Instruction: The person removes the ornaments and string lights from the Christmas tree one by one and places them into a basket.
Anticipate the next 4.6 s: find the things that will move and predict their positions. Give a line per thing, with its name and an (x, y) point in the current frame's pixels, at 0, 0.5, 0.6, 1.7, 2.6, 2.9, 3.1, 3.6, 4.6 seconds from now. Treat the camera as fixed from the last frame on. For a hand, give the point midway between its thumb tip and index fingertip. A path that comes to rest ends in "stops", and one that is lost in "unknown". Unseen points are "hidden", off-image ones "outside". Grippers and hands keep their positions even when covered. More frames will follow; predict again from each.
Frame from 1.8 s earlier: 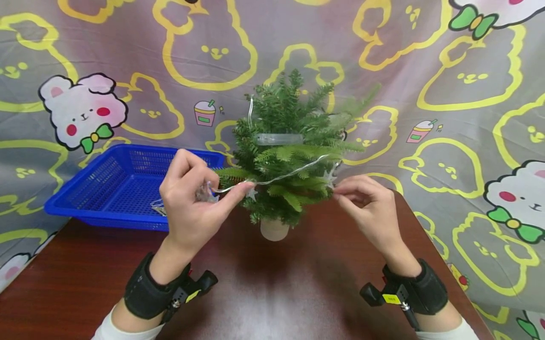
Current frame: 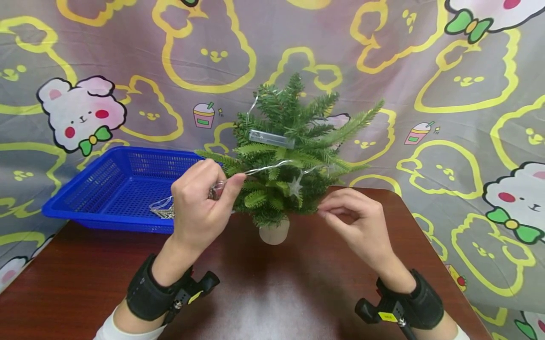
star string lights with battery box: (240, 177) (237, 174) (236, 174) (234, 172) (233, 172) (232, 165) (230, 164) (234, 175) (233, 207)
left hand: (228, 188) (227, 188) (230, 186) (230, 166) (227, 177) (230, 168) (227, 162) (225, 166) (229, 202)
right hand: (321, 213) (316, 214) (320, 211) (359, 175) (352, 192) (351, 197) (350, 199) (348, 201) (340, 212)

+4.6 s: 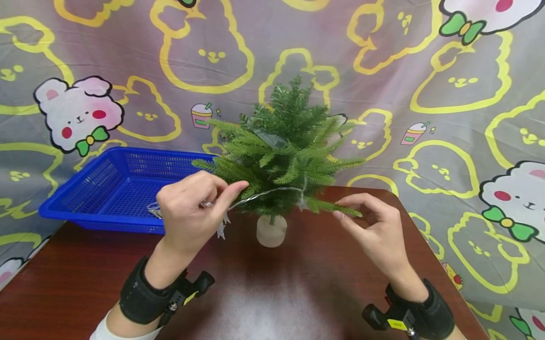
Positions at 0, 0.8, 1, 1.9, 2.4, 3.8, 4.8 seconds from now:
star string lights with battery box: (232, 205) (234, 191) (233, 188) (233, 192) (232, 189) (231, 184) (226, 184)
left hand: (227, 201) (242, 188) (235, 182) (244, 184) (237, 181) (223, 182) (220, 164)
right hand: (337, 210) (329, 218) (325, 220) (329, 224) (347, 189) (324, 199) (313, 212)

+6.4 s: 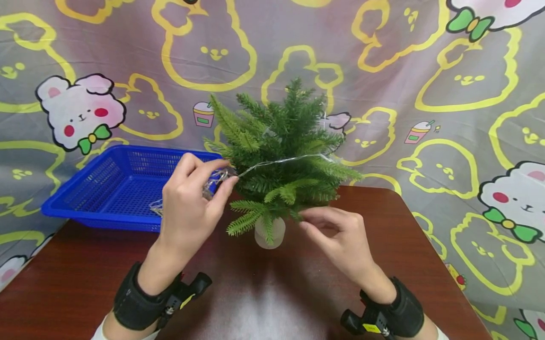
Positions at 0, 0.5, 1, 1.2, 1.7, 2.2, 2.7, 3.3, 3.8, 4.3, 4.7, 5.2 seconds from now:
left hand: (231, 170) (230, 182) (243, 181) (243, 179) (236, 185) (238, 174) (233, 167) (233, 160) (232, 167) (226, 169) (226, 159) (230, 175)
right hand: (301, 221) (308, 222) (348, 199) (350, 191) (341, 184) (339, 187) (338, 195) (332, 207) (330, 211) (324, 216) (319, 222) (311, 227)

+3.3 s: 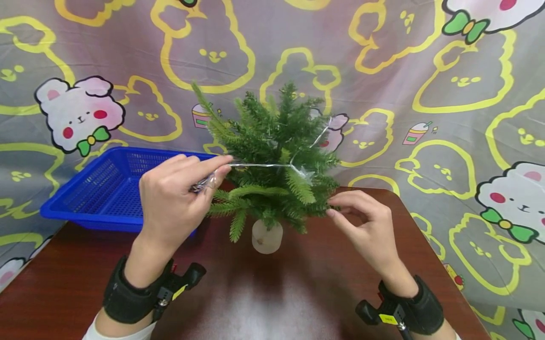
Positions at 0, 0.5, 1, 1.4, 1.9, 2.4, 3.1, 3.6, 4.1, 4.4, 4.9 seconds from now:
star string lights with battery box: (219, 173) (220, 181) (218, 180) (219, 179) (220, 176) (234, 175) (233, 169) (229, 174) (234, 175) (229, 177) (216, 175)
left hand: (230, 161) (229, 168) (223, 170) (223, 160) (227, 176) (226, 169) (229, 161) (223, 171) (226, 171) (221, 169) (216, 172)
right hand: (330, 208) (327, 212) (321, 217) (316, 222) (309, 228) (301, 231) (304, 237) (341, 202) (333, 200) (329, 202) (327, 211)

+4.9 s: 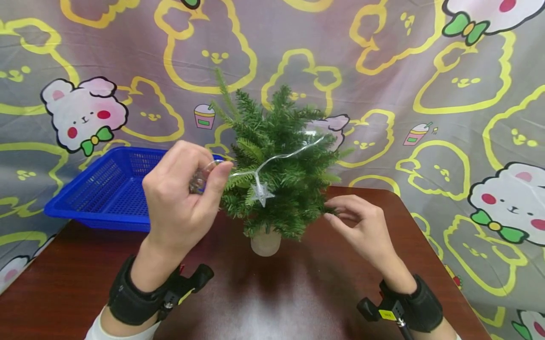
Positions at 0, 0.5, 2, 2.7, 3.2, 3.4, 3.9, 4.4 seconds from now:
star string lights with battery box: (217, 175) (212, 176) (211, 180) (220, 182) (222, 181) (222, 184) (225, 188) (224, 180)
left hand: (218, 172) (208, 174) (227, 166) (227, 180) (235, 171) (239, 170) (242, 185) (238, 160)
right hand: (327, 211) (326, 217) (311, 239) (309, 244) (335, 227) (355, 211) (372, 183) (360, 184)

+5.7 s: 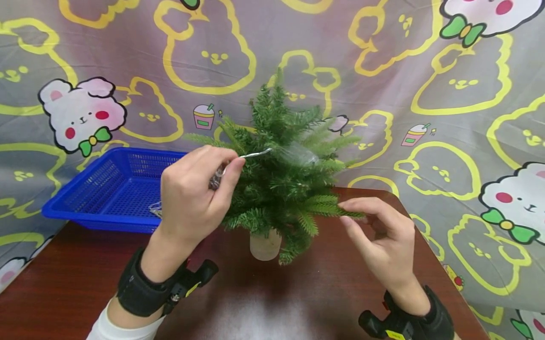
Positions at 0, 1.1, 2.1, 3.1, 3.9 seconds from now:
star string lights with battery box: (223, 171) (227, 169) (229, 172) (249, 150) (252, 140)
left hand: (238, 163) (243, 159) (243, 155) (241, 154) (246, 142)
right hand: (344, 212) (331, 223) (344, 219) (336, 215) (332, 227)

